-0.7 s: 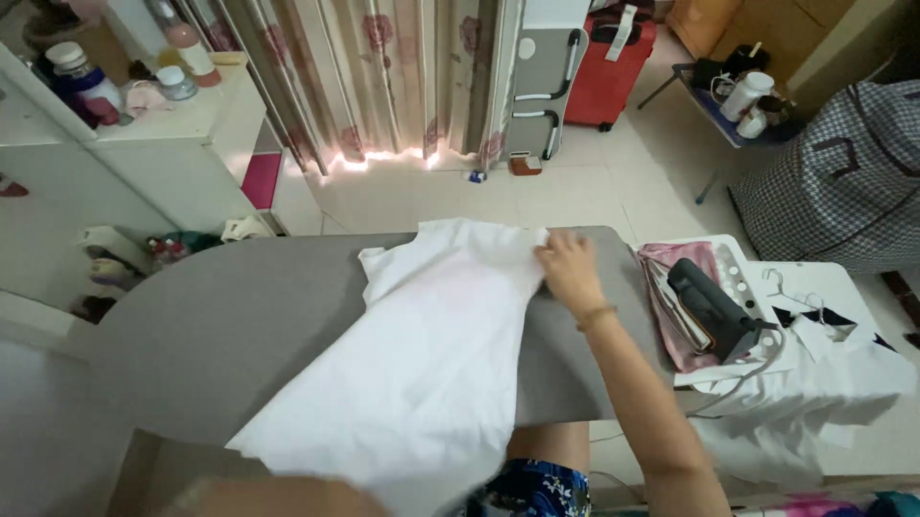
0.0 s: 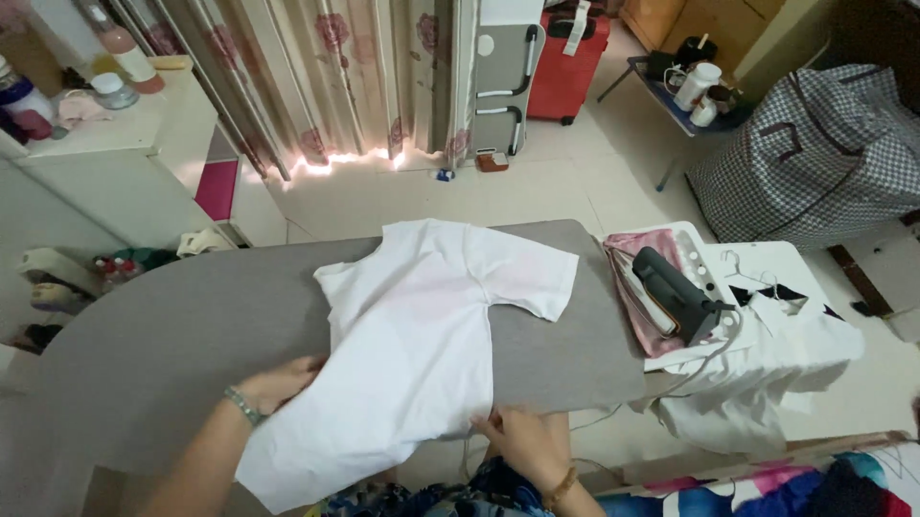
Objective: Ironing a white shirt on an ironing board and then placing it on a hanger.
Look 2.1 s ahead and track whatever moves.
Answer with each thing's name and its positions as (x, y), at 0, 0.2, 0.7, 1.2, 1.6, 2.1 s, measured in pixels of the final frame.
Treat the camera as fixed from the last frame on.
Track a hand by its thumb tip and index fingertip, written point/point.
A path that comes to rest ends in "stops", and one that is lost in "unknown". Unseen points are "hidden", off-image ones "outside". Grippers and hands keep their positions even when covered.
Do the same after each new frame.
white short-sleeved shirt: (410, 352) (419, 349) (430, 359) (387, 368) (370, 368) (377, 364)
left hand: (345, 380)/(345, 370) (369, 394)/(370, 363) (357, 356)/(357, 348) (248, 333)/(250, 332) (181, 320)/(213, 308) (219, 344)/(227, 320)
right hand: (473, 415)/(494, 438) (471, 434)/(496, 442) (519, 421)/(509, 421) (539, 474)/(567, 490) (565, 337)/(569, 348) (533, 271)/(540, 276)

